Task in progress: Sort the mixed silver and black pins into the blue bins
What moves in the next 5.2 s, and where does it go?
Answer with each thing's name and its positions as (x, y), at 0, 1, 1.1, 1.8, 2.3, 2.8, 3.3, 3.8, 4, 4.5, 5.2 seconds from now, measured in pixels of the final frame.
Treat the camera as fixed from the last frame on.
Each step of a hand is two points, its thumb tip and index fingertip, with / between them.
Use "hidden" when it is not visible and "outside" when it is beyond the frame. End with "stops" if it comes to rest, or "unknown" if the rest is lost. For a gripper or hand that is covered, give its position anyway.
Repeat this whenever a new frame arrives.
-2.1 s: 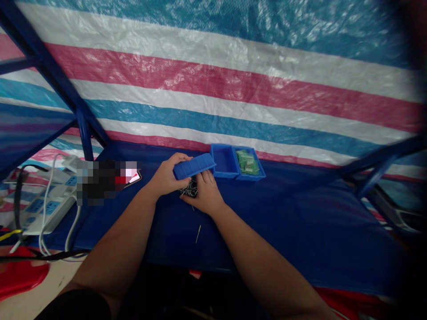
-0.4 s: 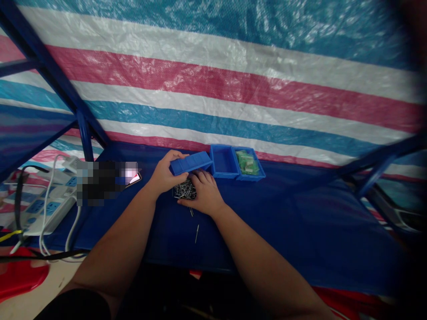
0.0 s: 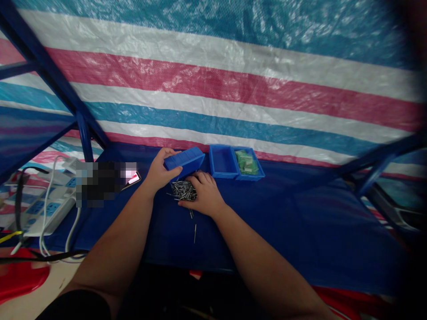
empty blue plastic bin: (185, 163) (185, 163) (185, 163) (183, 160) (176, 154) stops
single silver pin: (195, 234) (195, 234) (195, 234) (195, 234) (195, 234) (195, 234) (195, 234) (196, 228) (196, 224) hidden hidden
left hand: (182, 168)/(176, 155) (183, 168)/(176, 154) (183, 169)/(176, 154) (179, 163)/(172, 152) (169, 152)/(162, 152) unknown
right hand: (180, 205)/(185, 179) (180, 204)/(189, 175) (180, 203)/(189, 176) (181, 202)/(190, 175) (181, 202)/(189, 176) (182, 201)/(188, 176) (188, 233)/(186, 229) (196, 236)/(196, 234) (200, 232)/(197, 230) (203, 210)/(200, 210) (190, 187)/(190, 170)

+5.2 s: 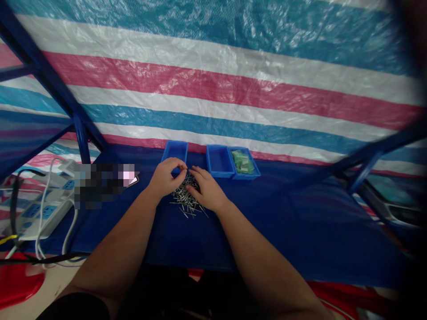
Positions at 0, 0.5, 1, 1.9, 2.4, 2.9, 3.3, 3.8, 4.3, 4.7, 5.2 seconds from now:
empty blue plastic bin: (220, 161) (220, 161) (220, 161) (219, 159) (217, 160) (206, 160) (204, 160) (201, 159) stops
left hand: (184, 171)/(187, 170) (180, 169)/(182, 166) (179, 168)/(180, 165) (171, 163)/(168, 154) (175, 165)/(170, 155) (180, 166)/(174, 157) (177, 165)/(173, 156) (175, 165)/(172, 155) (182, 170)/(181, 158) (185, 170)/(188, 165) (185, 168)/(189, 165)
right hand: (187, 187)/(188, 171) (184, 188)/(187, 178) (186, 192)/(188, 181) (208, 176)/(206, 169) (214, 176)/(206, 168) (203, 180)/(193, 170) (203, 179)/(197, 167) (203, 177)/(203, 170) (203, 175)/(206, 165) (207, 172)/(206, 167) (206, 173)/(206, 166)

